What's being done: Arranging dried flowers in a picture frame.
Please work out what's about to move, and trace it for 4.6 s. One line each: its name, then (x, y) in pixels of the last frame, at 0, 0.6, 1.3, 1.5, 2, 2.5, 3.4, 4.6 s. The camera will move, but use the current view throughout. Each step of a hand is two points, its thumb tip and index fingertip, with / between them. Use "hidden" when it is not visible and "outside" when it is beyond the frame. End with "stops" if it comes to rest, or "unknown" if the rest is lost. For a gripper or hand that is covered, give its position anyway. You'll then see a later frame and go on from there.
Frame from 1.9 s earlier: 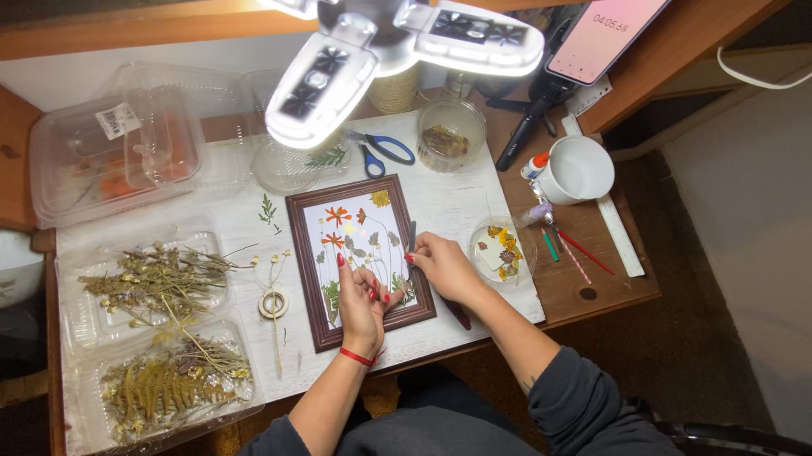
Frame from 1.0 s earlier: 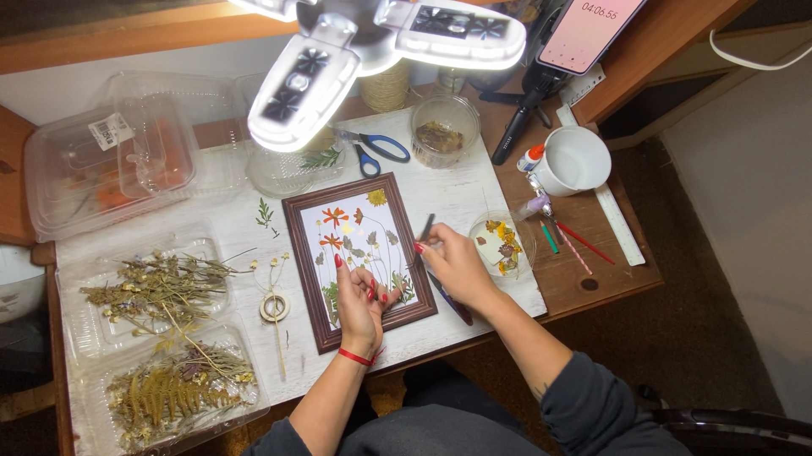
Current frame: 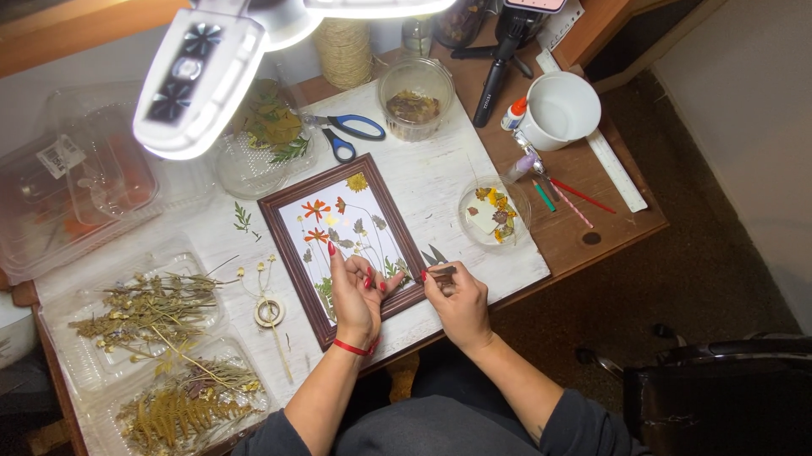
black metal tweezers: (430, 275) (431, 272) (429, 270) (430, 269) (430, 262) (423, 264) (413, 260) (401, 240)
left hand: (330, 252)/(363, 274) (329, 249)/(364, 270) (321, 241)/(361, 260) (320, 241)/(360, 259) (320, 239)/(359, 255) stops
right hand: (428, 278)/(431, 273) (428, 274)/(432, 271) (425, 278)/(430, 273) (426, 276)/(430, 272) (426, 270)/(431, 268) (419, 271)/(424, 269) (410, 263)/(415, 261) (406, 245)/(404, 238)

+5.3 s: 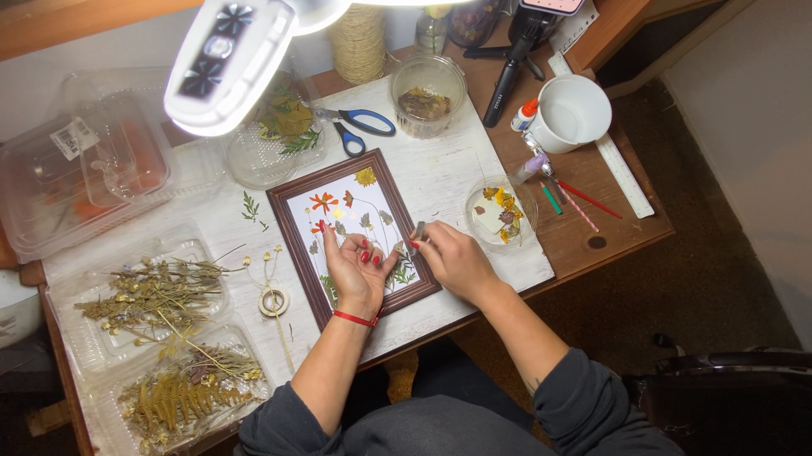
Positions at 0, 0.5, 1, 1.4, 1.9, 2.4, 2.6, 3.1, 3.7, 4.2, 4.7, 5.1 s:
black metal tweezers: (415, 238) (446, 240) (442, 239) (442, 242) (439, 249) (437, 245) (436, 243) (427, 231) (396, 214) (386, 210) (391, 219) (402, 212)
left hand: (324, 229)/(360, 247) (337, 230)/(368, 249) (357, 239)/(382, 261) (425, 306)/(414, 284) (425, 315)/(411, 286) (427, 315)/(410, 283) (427, 316)/(410, 283) (428, 315)/(410, 280) (428, 322)/(408, 284) stops
right hand: (418, 242)/(420, 239) (443, 244)/(443, 239) (439, 245)/(440, 247) (439, 246)/(439, 241) (437, 252)/(436, 248) (434, 249)/(434, 245) (434, 246)/(434, 243) (424, 236)/(424, 230) (397, 220)/(400, 214) (390, 219)/(393, 209) (394, 221)/(401, 216) (403, 219)/(413, 218)

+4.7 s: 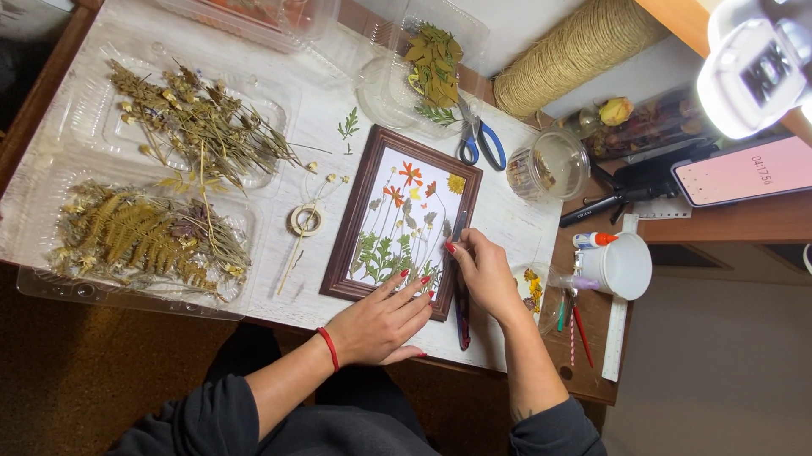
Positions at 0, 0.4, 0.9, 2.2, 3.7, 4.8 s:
black metal tweezers: (449, 241) (462, 243) (472, 247) (467, 241) (480, 261) (462, 274)
right hand: (453, 245)/(458, 245) (459, 249)/(465, 254) (469, 252)/(470, 253) (465, 248)/(469, 251) (478, 265)/(475, 267) (460, 279)/(460, 276)

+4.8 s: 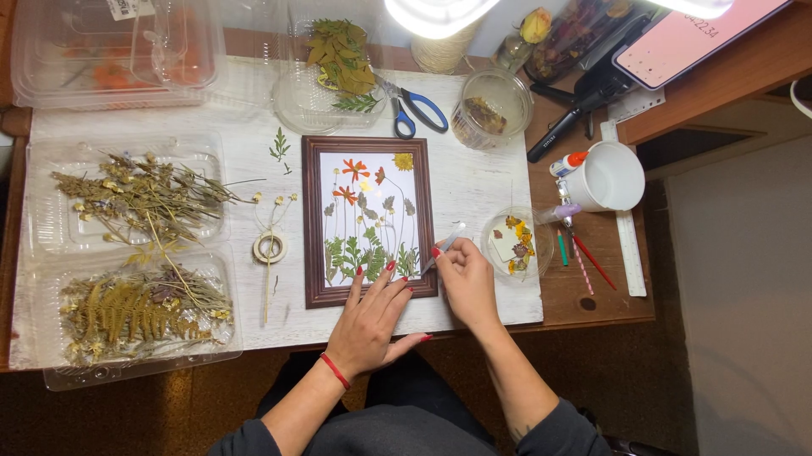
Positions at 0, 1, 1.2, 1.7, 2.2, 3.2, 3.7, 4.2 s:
black metal tweezers: (440, 250) (455, 246) (454, 260) (415, 220) (397, 221) (383, 231) stops
left hand: (424, 336)/(407, 289) (430, 341)/(422, 278) (429, 340)/(421, 279) (427, 346)/(415, 288) (420, 349)/(409, 303) (418, 350)/(405, 311) (418, 349)/(406, 308) (422, 357)/(409, 303)
right hand: (439, 255)/(440, 252) (456, 244)/(448, 256) (456, 259)/(454, 262) (417, 227)/(419, 219) (400, 228)/(401, 218) (392, 241)/(391, 236) stops

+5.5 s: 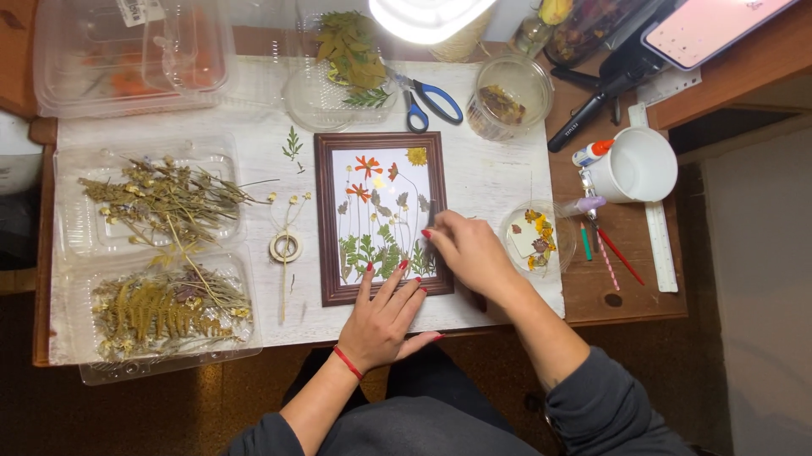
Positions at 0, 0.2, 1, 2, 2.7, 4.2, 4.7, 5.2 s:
black metal tweezers: (431, 225) (447, 230) (455, 227) (430, 260) (439, 269) (505, 234) (487, 199) (519, 277)
left hand: (437, 336)/(419, 291) (439, 336)/(421, 290) (438, 336)/(422, 294) (443, 346)/(424, 286) (441, 344)/(423, 287) (424, 349)/(419, 295) (425, 352)/(423, 297) (379, 371)/(388, 335)
right hand: (429, 232)/(436, 229) (447, 233)/(450, 232) (453, 230)/(455, 230) (429, 269)/(420, 243) (436, 275)/(436, 272) (505, 231)/(499, 241) (480, 207)/(478, 199) (513, 285)/(508, 274)

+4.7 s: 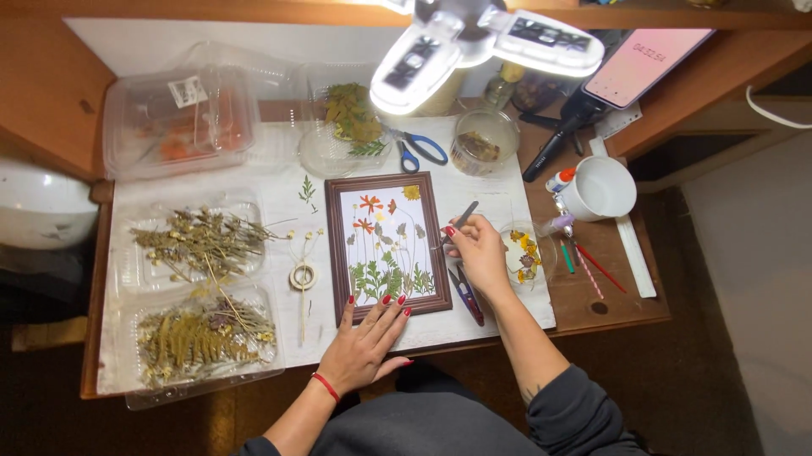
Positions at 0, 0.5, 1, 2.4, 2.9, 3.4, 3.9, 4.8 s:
black metal tweezers: (458, 224) (489, 291) (470, 299) (387, 179) (371, 185) (404, 188) (429, 218) (310, 278)
left hand: (409, 363)/(405, 312) (368, 382)/(374, 347) (374, 374)/(381, 337) (357, 363)/(377, 348) (364, 362)/(383, 347) (368, 363)/(384, 342) (372, 366)/(382, 339) (286, 397)/(304, 388)
right hand: (452, 231)/(451, 224) (484, 298)/(480, 289) (463, 304)/(469, 290) (380, 187)/(385, 184) (366, 189)/(371, 191) (400, 189)/(402, 185) (423, 220)/(428, 217) (303, 288)/(309, 280)

